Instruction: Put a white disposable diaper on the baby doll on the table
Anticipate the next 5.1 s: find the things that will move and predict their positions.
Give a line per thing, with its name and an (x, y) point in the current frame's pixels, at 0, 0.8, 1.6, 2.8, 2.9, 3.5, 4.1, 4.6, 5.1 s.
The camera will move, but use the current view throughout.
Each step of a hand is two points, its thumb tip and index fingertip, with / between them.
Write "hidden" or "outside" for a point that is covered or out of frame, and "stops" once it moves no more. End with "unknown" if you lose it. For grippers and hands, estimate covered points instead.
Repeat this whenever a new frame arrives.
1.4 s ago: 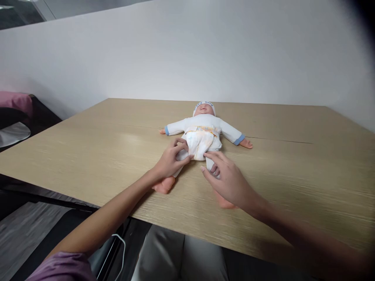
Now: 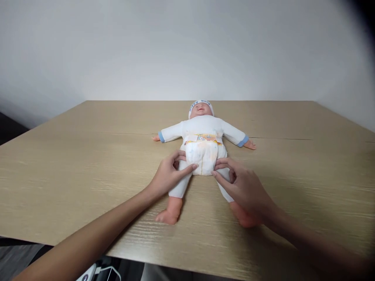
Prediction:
baby doll in white outfit: (203, 137) (203, 137) (203, 137) (203, 137) (203, 137) (203, 139) outside outside outside
white disposable diaper: (203, 155) (204, 157) (205, 157) (205, 158) (205, 158) (205, 155) hidden hidden outside
left hand: (197, 166)/(191, 159) (197, 161)/(194, 162) (196, 162)/(194, 163) (195, 161)/(194, 162) (192, 157)/(193, 163) (181, 135)/(175, 129) outside outside outside
right hand: (215, 173)/(215, 168) (216, 169)/(221, 164) (213, 175)/(213, 170) (215, 169)/(216, 168) (218, 173)/(217, 167) (224, 135)/(226, 132) (303, 227)/(275, 189) outside outside

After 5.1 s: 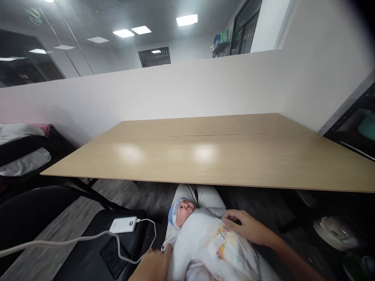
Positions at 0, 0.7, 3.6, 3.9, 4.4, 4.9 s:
baby doll in white outfit: (208, 240) (208, 242) (200, 238) (200, 238) (197, 238) (205, 241)
white disposable diaper: (229, 251) (237, 255) hidden (209, 192) stops
left hand: (184, 261)/(182, 240) (229, 255)/(227, 242) outside/(248, 253) outside/(250, 254) (248, 280)/(248, 253) (181, 248)/(169, 228)
right hand: (222, 219)/(221, 224) (226, 213)/(221, 212) unknown

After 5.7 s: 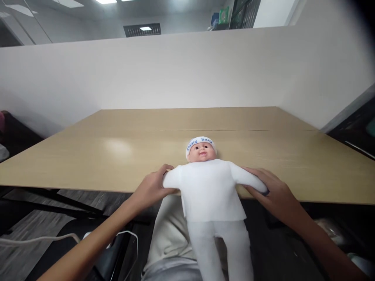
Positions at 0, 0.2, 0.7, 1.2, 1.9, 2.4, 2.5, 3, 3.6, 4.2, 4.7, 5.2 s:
baby doll in white outfit: (212, 207) (207, 189) (199, 152) (197, 128) stops
white disposable diaper: (204, 211) (204, 211) (204, 211) (204, 211) (204, 211) (204, 211) (204, 211) (204, 211) (204, 211) (211, 227) (218, 256) (211, 215)
left hand: (177, 189)/(174, 172) (172, 175)/(167, 166) (175, 146)/(169, 142) (176, 128)/(171, 124) (170, 130)/(168, 124) (164, 124)/(164, 126) (165, 125)/(164, 127) (163, 125)/(164, 128) (159, 133)/(161, 137) (199, 228)/(196, 229) (219, 242)/(211, 230) (212, 241)/(202, 225)
right hand: (247, 184)/(242, 170) (242, 177)/(238, 164) (222, 146)/(220, 141) (216, 127)/(214, 122) (220, 129)/(221, 123) (228, 125)/(225, 125) (228, 126)/(226, 126) (228, 126)/(228, 127) (236, 143)/(235, 140) (229, 222)/(228, 222) (228, 240)/(222, 226) (227, 235)/(222, 215)

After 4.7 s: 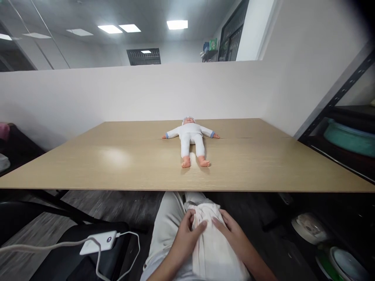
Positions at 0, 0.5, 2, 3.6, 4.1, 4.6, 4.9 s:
baby doll in white outfit: (191, 134) (191, 134) (191, 134) (187, 126) (186, 127) (187, 130) (188, 132)
white disposable diaper: (210, 238) (202, 201) (198, 190) hidden (191, 151) stops
left hand: (208, 220)/(203, 216) (200, 210)/(194, 204) (180, 159)/(196, 150) (194, 121)/(196, 116) (196, 131)/(199, 124) (179, 148)/(184, 140) (175, 159)/(183, 147)
right hand: (215, 220)/(213, 214) (211, 208)/(210, 199) (190, 188)/(186, 173) unknown

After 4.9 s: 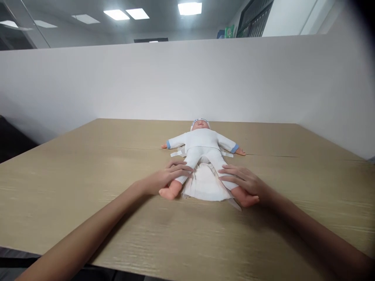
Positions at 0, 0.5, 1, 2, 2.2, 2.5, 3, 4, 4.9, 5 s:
baby doll in white outfit: (202, 147) (203, 147) (203, 147) (203, 143) (204, 153) (204, 158) stops
white disposable diaper: (205, 182) (205, 182) (205, 181) (203, 155) (204, 168) (205, 170) (207, 174) (205, 175) stops
left hand: (179, 195)/(193, 177) (178, 185)/(195, 177) (194, 194)/(194, 184) (196, 137)/(196, 142) (195, 144)/(193, 153) (192, 149)/(191, 149) (223, 154)/(219, 151) (222, 168)/(221, 154) (176, 168)/(171, 169) (175, 169)/(168, 172)
right hand: (233, 184)/(220, 180) (235, 185)/(222, 182) (222, 200)/(214, 182) (214, 141)/(209, 145) (216, 150)/(212, 157) (221, 154)/(223, 155) (235, 173)/(242, 174) (218, 158)/(218, 158) (195, 158)/(199, 160) (189, 158)/(197, 160)

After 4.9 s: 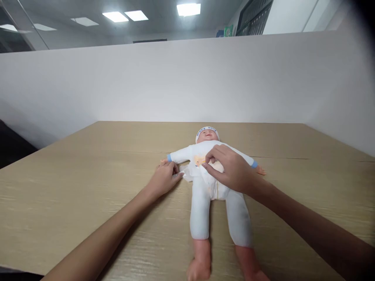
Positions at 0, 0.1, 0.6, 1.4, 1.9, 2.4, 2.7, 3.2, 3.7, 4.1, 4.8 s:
left hand: (183, 173)/(177, 174) (182, 174)/(175, 177) (196, 153)/(185, 164) (202, 163)/(198, 153) (201, 166)/(200, 159) (216, 220)/(215, 216) (215, 200)/(204, 196) (214, 197)/(208, 197) (213, 197)/(205, 193) (213, 194)/(198, 183) (210, 187)/(208, 188)
right hand: (206, 163)/(210, 165) (198, 162)/(208, 165) (195, 166)/(209, 166) (202, 157)/(210, 165) (211, 159)/(213, 158) (233, 225)/(234, 224) (231, 201)/(233, 202) (227, 209)/(224, 199) (223, 207)/(226, 197) (231, 194)/(240, 189) (232, 193)/(233, 195)

